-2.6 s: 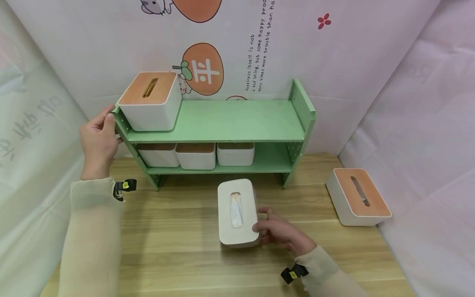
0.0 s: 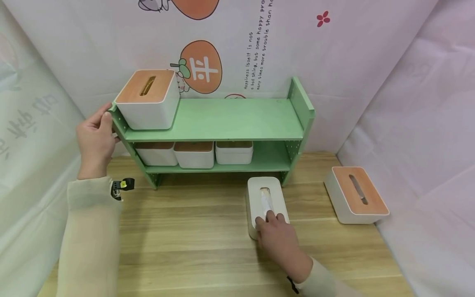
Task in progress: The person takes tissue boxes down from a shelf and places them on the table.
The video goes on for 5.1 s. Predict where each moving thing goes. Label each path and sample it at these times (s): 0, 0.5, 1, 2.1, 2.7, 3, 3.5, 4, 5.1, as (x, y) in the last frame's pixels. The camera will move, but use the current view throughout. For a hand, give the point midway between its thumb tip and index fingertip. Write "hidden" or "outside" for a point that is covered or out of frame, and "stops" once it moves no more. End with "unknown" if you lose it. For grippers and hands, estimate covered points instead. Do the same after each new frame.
all-white tissue box: (266, 205) (280, 204) (289, 207) (320, 201) (323, 200) (324, 201) (312, 202) stops
right hand: (266, 229) (280, 228) (292, 230) (321, 223) (325, 222) (328, 222) (303, 193) (241, 157) (169, 117)

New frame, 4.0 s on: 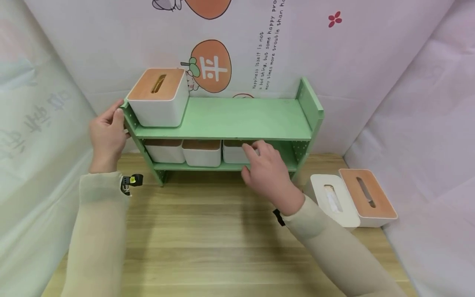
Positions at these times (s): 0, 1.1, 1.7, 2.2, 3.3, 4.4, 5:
wood-lidded tissue box with yellow pack inside: (159, 97) (159, 97) (158, 96) (160, 98) (184, 102) (271, 107) (274, 114)
right hand: (249, 156) (179, 115) (175, 111) (163, 110) (180, 116) (274, 118) (279, 131)

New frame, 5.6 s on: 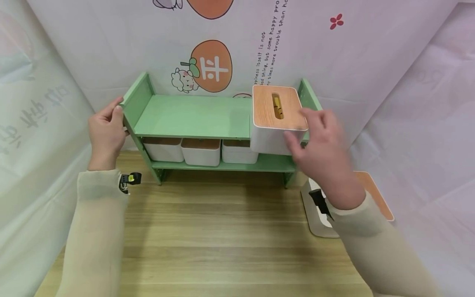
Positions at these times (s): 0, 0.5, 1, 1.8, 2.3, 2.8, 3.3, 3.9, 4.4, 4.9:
wood-lidded tissue box with yellow pack inside: (278, 118) (278, 119) (280, 122) (281, 147) (274, 188) (265, 210) (265, 213) (271, 209) (274, 209) (286, 206)
right hand: (297, 122) (306, 119) (308, 121) (308, 156) (301, 193) (288, 214) (286, 217) (292, 211) (277, 223) (283, 228)

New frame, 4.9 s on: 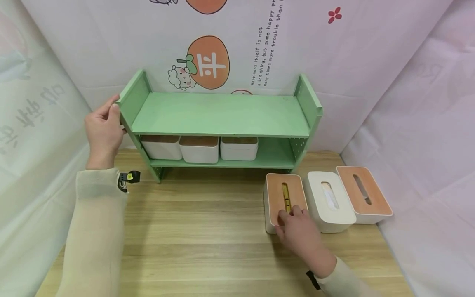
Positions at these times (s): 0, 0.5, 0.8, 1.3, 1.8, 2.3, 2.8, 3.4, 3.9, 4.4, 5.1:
white tissue box with pale bamboo lid: (239, 148) (239, 148) (239, 148) (239, 148) (239, 148) (239, 148) (239, 148) (239, 148) (241, 151) (242, 156) (242, 158)
left hand: (122, 100) (121, 100) (122, 99) (122, 100) (122, 99) (120, 98) (214, 151) (257, 153) (261, 163) (262, 173) (227, 161)
right hand: (282, 224) (295, 214) (323, 159) (325, 117) (321, 98) stops

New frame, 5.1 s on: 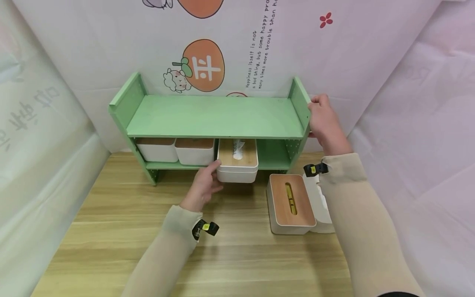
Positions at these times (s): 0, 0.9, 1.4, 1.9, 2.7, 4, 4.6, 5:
white tissue box with pale bamboo lid: (237, 160) (238, 168) (224, 192) (200, 208) (214, 207) (253, 204) stops
left hand: (223, 163) (223, 170) (208, 193) (188, 209) (201, 207) (233, 187) (211, 156) (214, 163)

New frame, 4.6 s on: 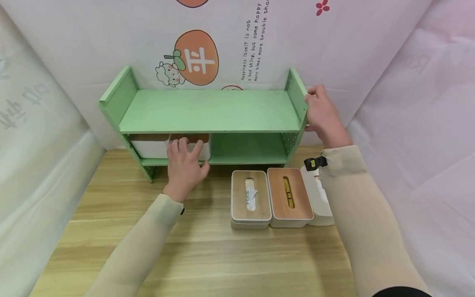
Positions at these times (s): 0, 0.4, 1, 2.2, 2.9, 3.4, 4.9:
wood-lidded tissue box with white tissues: (191, 147) (192, 150) (193, 152) (193, 156) (192, 163) (181, 179) (195, 199)
left hand: (207, 152) (210, 158) (215, 168) (179, 157) (177, 166) (165, 186) (181, 205)

